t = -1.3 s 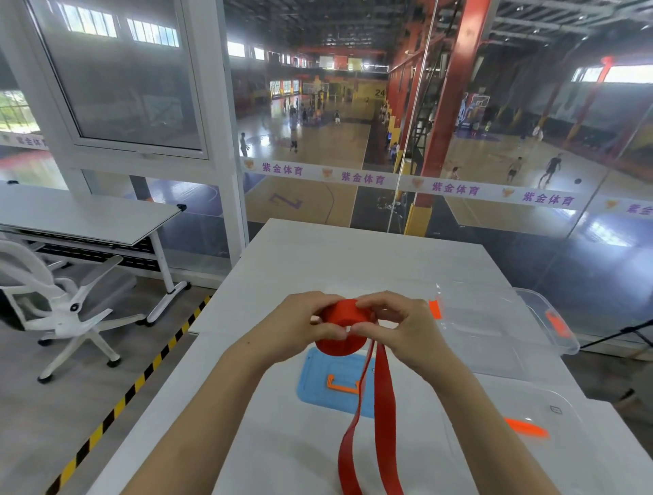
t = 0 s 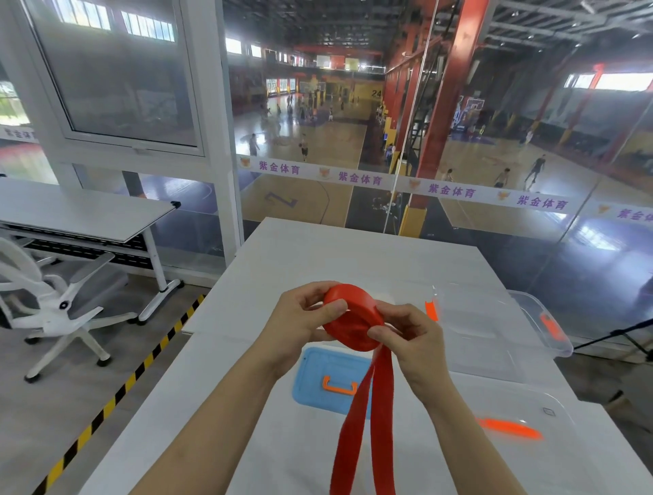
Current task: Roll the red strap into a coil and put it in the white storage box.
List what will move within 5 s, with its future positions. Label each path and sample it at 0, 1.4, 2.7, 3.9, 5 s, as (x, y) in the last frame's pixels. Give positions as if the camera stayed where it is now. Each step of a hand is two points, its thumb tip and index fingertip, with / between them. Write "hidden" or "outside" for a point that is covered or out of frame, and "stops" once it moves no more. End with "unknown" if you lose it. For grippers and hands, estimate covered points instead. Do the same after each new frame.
red strap: (353, 329) (350, 332) (347, 326) (341, 345) (345, 348)
left hand: (344, 299)/(345, 285) (342, 297)/(347, 274) (328, 286)/(341, 272) (317, 287)/(329, 306) (316, 299)/(336, 306)
right hand: (368, 330)/(376, 309) (365, 327)/(370, 307) (360, 334)/(370, 313) (349, 347)/(356, 329) (347, 350)/(356, 330)

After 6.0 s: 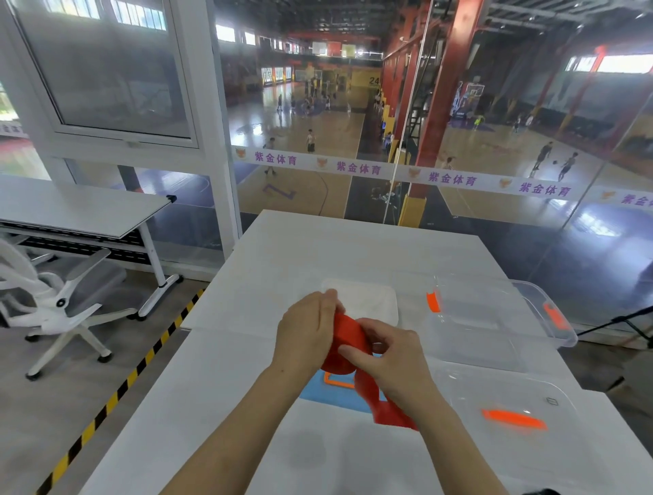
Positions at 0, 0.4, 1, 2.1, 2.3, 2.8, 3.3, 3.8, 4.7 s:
red strap: (347, 349) (329, 344) (339, 348) (294, 314) (295, 314) (328, 329) (339, 334) (330, 327) (321, 333)
left hand: (324, 290)/(342, 313) (279, 281)/(315, 304) (312, 284)/(326, 312) (240, 263)/(273, 283) (244, 262)/(274, 278) (303, 264)/(316, 285) (307, 270)/(328, 293) (276, 274)/(314, 285) (272, 293)/(308, 309)
right hand: (344, 346)/(344, 331) (337, 351)/(346, 320) (349, 352)/(353, 330) (395, 349)/(399, 345) (381, 361)/(387, 353) (348, 324)/(356, 304) (344, 327)/(349, 310) (346, 338)/(357, 319) (339, 343)/(347, 328)

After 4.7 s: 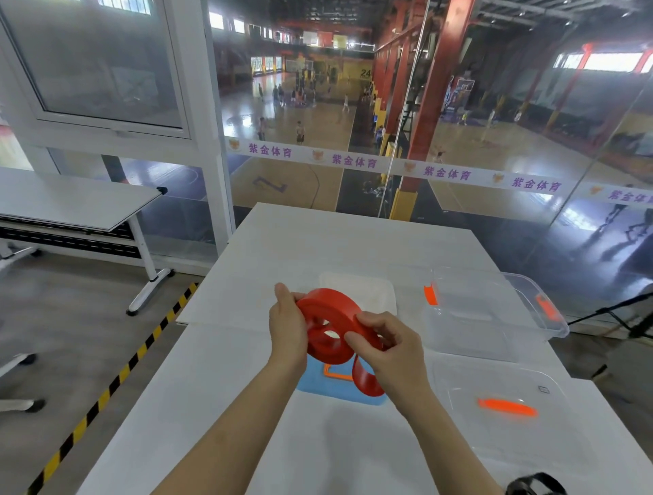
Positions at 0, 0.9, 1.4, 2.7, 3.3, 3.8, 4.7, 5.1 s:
red strap: (330, 327) (313, 329) (335, 316) (347, 279) (338, 296) (336, 304) stops
left hand: (279, 287)/(316, 302) (265, 299)/(296, 304) (300, 286)/(330, 301) (328, 265)/(323, 275) (343, 296)/(318, 278) (347, 300)/(318, 278) (337, 290)/(320, 277) (369, 327)/(366, 311)
right hand: (349, 336)/(356, 321) (328, 341)/(336, 321) (353, 320)/(358, 300) (356, 277)/(360, 272) (344, 293)/(346, 293) (344, 300)/(345, 299) (356, 289)/(357, 284) (402, 336)/(404, 327)

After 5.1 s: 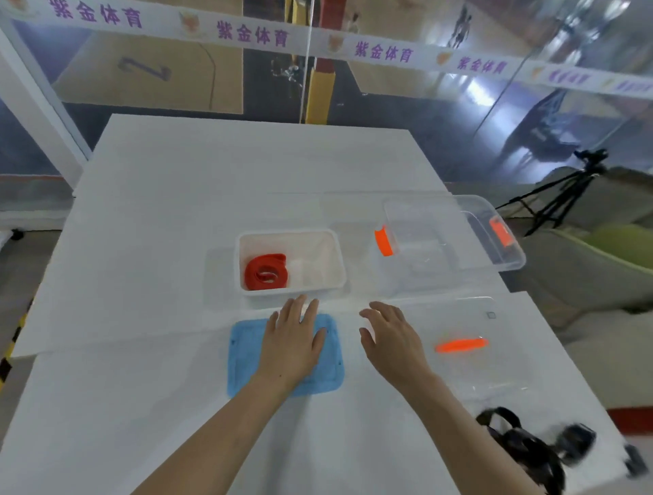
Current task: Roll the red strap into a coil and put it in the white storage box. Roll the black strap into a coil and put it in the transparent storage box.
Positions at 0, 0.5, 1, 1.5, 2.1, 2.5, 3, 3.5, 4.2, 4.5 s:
black strap: (533, 449) (533, 449) (533, 449) (536, 465) (559, 472) outside outside outside outside outside
left hand: (320, 328)/(312, 300) (417, 418)/(407, 387) (502, 485)/(486, 455) (523, 481)/(511, 441) (533, 480)/(520, 445) (599, 444)/(596, 427) outside outside outside outside
right hand: (365, 330)/(365, 314) (474, 421)/(469, 406) (556, 454)/(542, 439) (575, 448)/(568, 434) (610, 439)/(610, 426) outside outside outside outside outside

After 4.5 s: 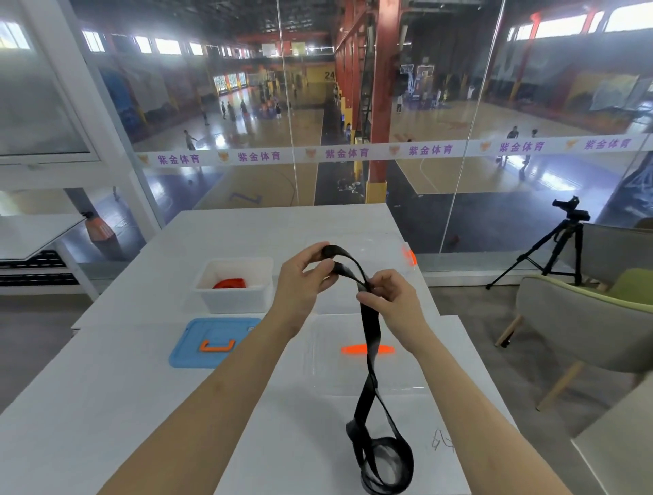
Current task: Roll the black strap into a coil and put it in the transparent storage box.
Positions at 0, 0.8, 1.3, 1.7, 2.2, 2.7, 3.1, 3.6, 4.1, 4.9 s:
black strap: (372, 378) (374, 392) (372, 391) (373, 392) (371, 386) (380, 379) (362, 370) (362, 363) (357, 350) (358, 354)
left hand: (328, 263)/(333, 250) (328, 304)/(337, 293) (340, 324)/(338, 318) (348, 332)/(343, 326) (345, 310)/(345, 299) (339, 302)/(339, 287) (340, 294)/(340, 279) (340, 287)/(337, 270) (333, 268)/(336, 253) (341, 286)/(338, 270)
right hand: (360, 297)/(372, 288) (351, 313)/(356, 303) (352, 320)/(358, 312) (354, 324)/(355, 320) (362, 329)/(365, 314) (361, 321)/(364, 313) (364, 320)/(367, 313) (363, 318)/(369, 307) (368, 265)/(370, 253) (366, 313)/(371, 297)

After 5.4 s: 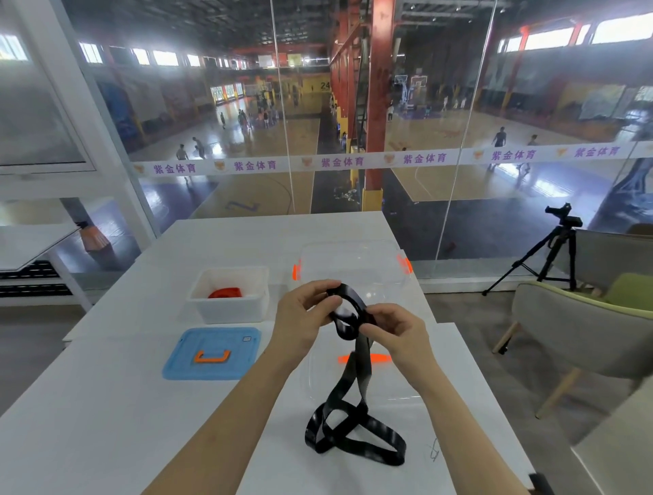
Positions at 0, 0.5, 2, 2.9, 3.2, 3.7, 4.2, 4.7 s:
black strap: (355, 367) (353, 366) (358, 365) (363, 367) (364, 361) (364, 355) (377, 343) (374, 348)
left hand: (333, 300)/(338, 285) (332, 291)/(338, 277) (347, 318)/(347, 298) (342, 316)/(354, 307) (346, 312)/(355, 303) (347, 307)/(354, 291) (340, 305)/(350, 287) (345, 306)/(355, 301)
right hand: (366, 329)/(366, 314) (354, 335)/(363, 312) (366, 338)/(371, 323) (364, 329)/(363, 313) (365, 331)/(368, 314) (368, 327)/(371, 310) (374, 317)/(385, 291) (368, 323)/(377, 298)

